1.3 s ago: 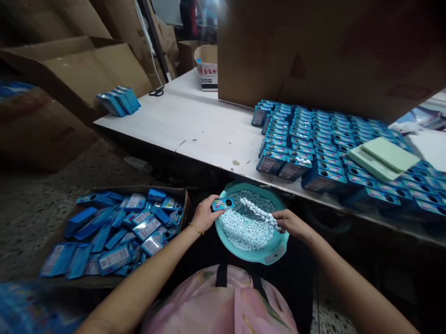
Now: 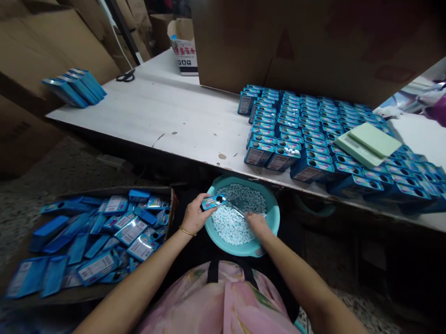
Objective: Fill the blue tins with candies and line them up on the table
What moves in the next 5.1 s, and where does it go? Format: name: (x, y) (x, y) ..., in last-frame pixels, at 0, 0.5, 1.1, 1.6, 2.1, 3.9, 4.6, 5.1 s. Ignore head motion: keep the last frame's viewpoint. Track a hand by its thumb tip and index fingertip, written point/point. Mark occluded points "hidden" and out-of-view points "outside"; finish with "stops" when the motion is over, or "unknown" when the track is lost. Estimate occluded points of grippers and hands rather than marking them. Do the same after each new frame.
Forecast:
blue candy tin: (213, 202) (207, 200) (222, 206) (222, 203) (210, 201) (210, 202) (225, 204) (230, 207)
narrow metal scoop: (237, 212) (235, 218) (245, 209) (257, 206) (234, 225) (231, 224) (252, 213) (252, 209)
left hand: (216, 208)/(212, 198) (211, 206)/(206, 196) (224, 211)/(224, 199) (221, 208)/(220, 196) (214, 206)/(209, 197) (215, 208)/(209, 198) (226, 210)/(226, 200) (229, 212)/(231, 201)
right hand: (251, 219)/(245, 217) (256, 228)/(247, 227) (259, 209)/(257, 216) (270, 212)/(261, 211) (245, 230)/(239, 229) (248, 231)/(241, 229) (270, 221)/(261, 222) (267, 212)/(260, 216)

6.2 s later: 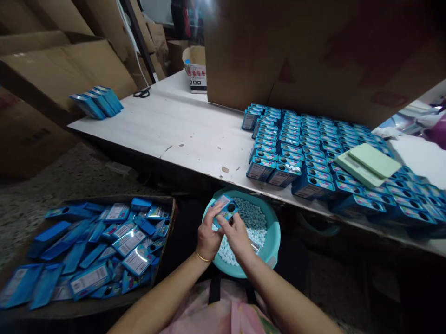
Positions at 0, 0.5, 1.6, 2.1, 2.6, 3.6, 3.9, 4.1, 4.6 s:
blue candy tin: (226, 212) (226, 160) (236, 152) stops
blue candy tin: hidden hidden (155, 213) (154, 220) (208, 213) (229, 218) (221, 213) (220, 212) (228, 215)
narrow metal scoop: (254, 247) (254, 247) (235, 232) (233, 231) (235, 234) (254, 222) (234, 233) (233, 243) (248, 230)
left hand: (226, 221)/(220, 208) (191, 195)/(183, 181) (157, 230)/(162, 224) (156, 225)/(148, 216) (210, 221)/(206, 209) (227, 223)/(229, 212) (221, 221)/(218, 209) (221, 220)/(218, 208) (226, 222)/(227, 211)
right hand: (223, 217)/(224, 208) (229, 161)/(230, 153) (246, 241)/(241, 241) (248, 239)/(244, 239) (256, 244)/(252, 247) (269, 229)/(267, 232) (246, 240)/(242, 239) (245, 250)/(239, 249) (267, 237)/(259, 240)

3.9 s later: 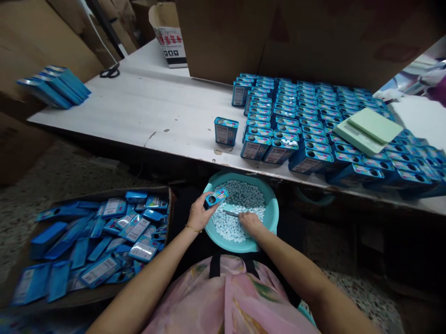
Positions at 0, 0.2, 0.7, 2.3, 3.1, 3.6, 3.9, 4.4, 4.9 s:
blue candy tin: (216, 198) (215, 196) (224, 198) (224, 201) (220, 201) (217, 199) (224, 202) (226, 206) (226, 205)
narrow metal scoop: (232, 214) (232, 223) (244, 210) (243, 212) (245, 205) (233, 221) (245, 212) (241, 212) (245, 215)
left hand: (217, 205)/(213, 194) (217, 204)/(212, 193) (222, 205)/(222, 194) (222, 207)/(222, 196) (220, 207)/(217, 196) (219, 206)/(215, 195) (221, 208)/(221, 197) (222, 211)/(225, 200) (217, 215)/(226, 202)
right hand: (244, 219)/(240, 218) (244, 228)/(238, 228) (264, 215)/(256, 219) (261, 216)/(257, 222) (258, 209)/(251, 204) (252, 224)/(243, 225) (261, 216)/(253, 220) (255, 213)/(252, 215) (255, 221)/(251, 215)

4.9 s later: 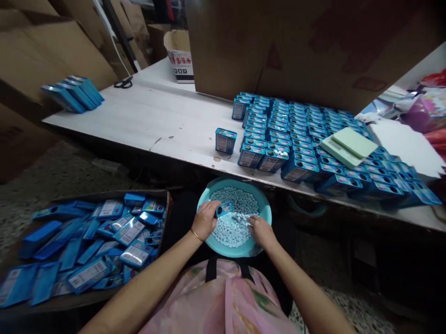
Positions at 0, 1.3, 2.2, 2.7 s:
blue candy tin: (223, 209) (222, 149) stops
narrow metal scoop: (241, 219) (234, 228) (273, 206) (269, 211)
teal plastic basin: (234, 217) (234, 217) (221, 231) (121, 203)
left hand: (215, 217)/(223, 205) (204, 234)/(194, 227) (188, 268)/(188, 254) (109, 251)/(97, 236)
right hand: (251, 226)/(247, 220) (247, 234)/(244, 234) (275, 229)/(272, 222) (278, 235)/(272, 230)

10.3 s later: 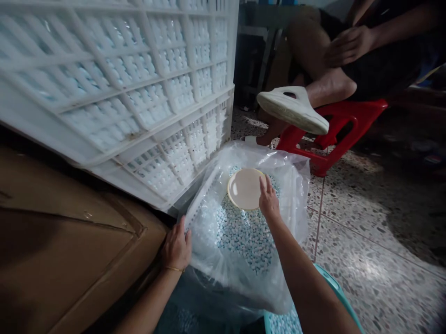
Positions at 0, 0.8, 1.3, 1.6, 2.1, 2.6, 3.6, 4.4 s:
yellow plastic bowl: (247, 188) (252, 189) (237, 230) (244, 219) (279, 230) (330, 310) (393, 313) hidden
right hand: (265, 195)/(263, 178) (263, 200)/(258, 184) (254, 234)/(251, 230) (258, 231)/(257, 225) (301, 257)/(297, 251) outside/(356, 318) outside unknown

